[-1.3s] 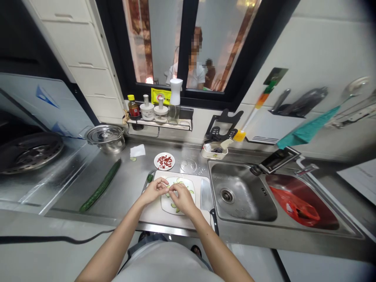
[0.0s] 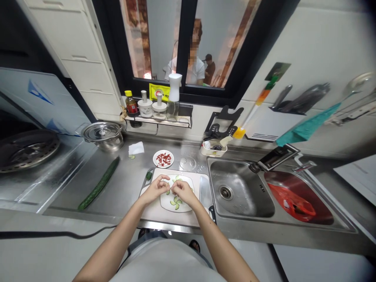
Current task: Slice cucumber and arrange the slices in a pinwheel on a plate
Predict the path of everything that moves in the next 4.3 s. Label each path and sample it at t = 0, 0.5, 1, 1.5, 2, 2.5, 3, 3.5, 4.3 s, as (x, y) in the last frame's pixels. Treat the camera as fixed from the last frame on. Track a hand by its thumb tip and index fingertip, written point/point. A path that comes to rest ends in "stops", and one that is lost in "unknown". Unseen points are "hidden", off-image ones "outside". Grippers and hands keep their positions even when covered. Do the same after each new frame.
left hand: (171, 187)/(169, 180) (168, 188)/(168, 182) (164, 189)/(166, 185) (164, 188)/(165, 187) (161, 185)/(162, 184) (162, 190)/(168, 188) (163, 191)/(168, 189) (160, 188)/(163, 185) (162, 189)/(167, 188)
right hand: (174, 188)/(173, 191) (173, 187)/(172, 188) (172, 186)/(171, 188) (171, 186)/(170, 186) (175, 184)/(174, 184) (174, 189)/(173, 188) (173, 188)/(171, 189) (172, 188)/(170, 187) (178, 184)/(176, 183)

